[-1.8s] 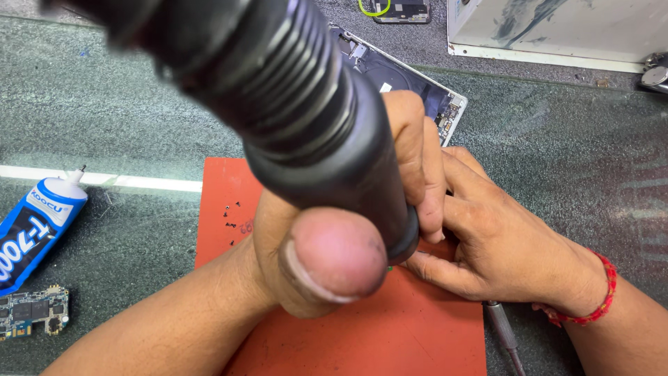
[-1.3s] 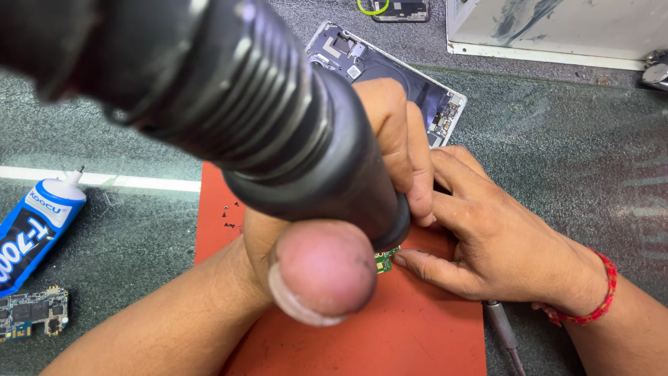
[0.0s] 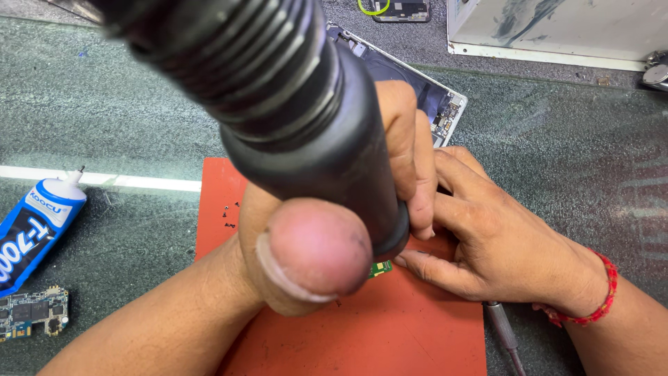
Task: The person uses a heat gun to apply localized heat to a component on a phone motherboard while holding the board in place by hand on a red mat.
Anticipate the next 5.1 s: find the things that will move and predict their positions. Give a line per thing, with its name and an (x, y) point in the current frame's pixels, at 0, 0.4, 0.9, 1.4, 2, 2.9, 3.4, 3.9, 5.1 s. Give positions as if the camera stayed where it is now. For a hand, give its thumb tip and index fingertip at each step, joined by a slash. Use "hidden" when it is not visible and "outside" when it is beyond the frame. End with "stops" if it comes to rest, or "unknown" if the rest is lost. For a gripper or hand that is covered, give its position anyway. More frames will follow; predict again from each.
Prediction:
black heat gun: (318, 151) (322, 161) (317, 145) (332, 150) (337, 159) (336, 170) (344, 185) (337, 183) (317, 115)
left hand: (396, 143)/(360, 186) (386, 170)/(378, 204) (403, 143)/(360, 194) (382, 153)/(378, 201) (364, 239)/(377, 204) (366, 266)/(396, 209) (364, 288)/(398, 216) (385, 267)/(403, 199) unknown
right hand: (405, 262)/(414, 233) (405, 262)/(405, 224) (404, 264)/(408, 227) (404, 265)/(414, 235) (408, 264)/(408, 227) (411, 263)/(428, 230) (411, 262)/(400, 219) (409, 264)/(425, 234) (402, 266)/(392, 215)

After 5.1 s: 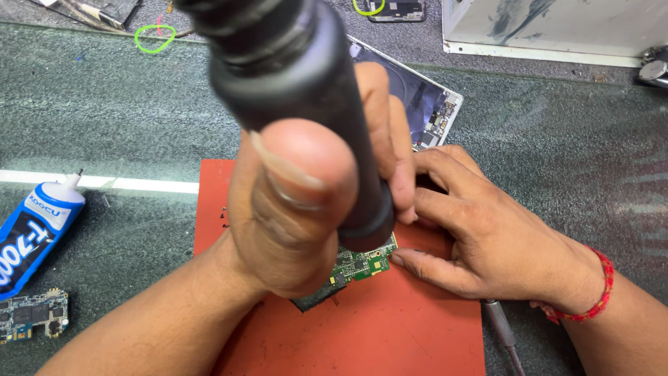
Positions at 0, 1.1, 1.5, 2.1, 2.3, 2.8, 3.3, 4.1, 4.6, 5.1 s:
black heat gun: (308, 110) (317, 121) (328, 131) (317, 158) (316, 156) (324, 163) (297, 164) (292, 164) (302, 174) (292, 171)

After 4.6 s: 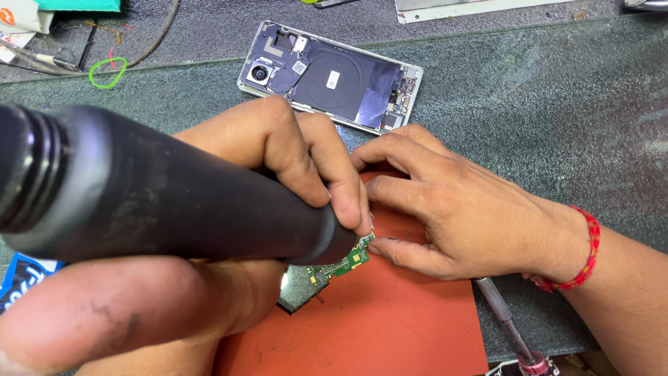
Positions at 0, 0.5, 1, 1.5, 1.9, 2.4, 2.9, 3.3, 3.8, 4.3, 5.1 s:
black heat gun: (172, 198) (149, 200) (168, 188) (175, 200) (160, 190) (154, 195) (154, 200) (180, 226) (165, 228) (171, 207) (187, 215)
left hand: (329, 198)/(292, 209) (325, 192)/(289, 217) (186, 230)/(287, 204) (340, 195)/(294, 223) unknown

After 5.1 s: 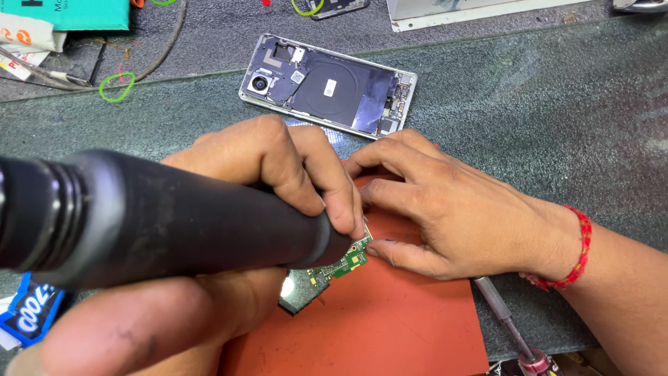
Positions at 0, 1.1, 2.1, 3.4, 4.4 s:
black heat gun: (186, 225) (171, 207) (164, 211) (158, 220) (185, 220)

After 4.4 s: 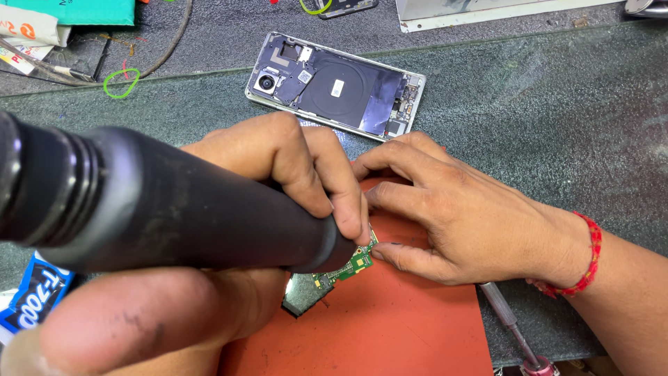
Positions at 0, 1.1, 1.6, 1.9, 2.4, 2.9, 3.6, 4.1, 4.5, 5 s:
black heat gun: (196, 211) (194, 225) (192, 230) (184, 230) (177, 208) (171, 207) (167, 222) (169, 212) (180, 224) (174, 219)
left hand: (319, 191)/(292, 213) (319, 218)/(299, 227) (285, 288)/(293, 246) (287, 259)/(294, 239) (332, 195)/(301, 217) (239, 212)/(288, 222) (313, 199)/(295, 240) (316, 204)/(291, 226) (307, 215)/(292, 234) (318, 204)/(287, 230)

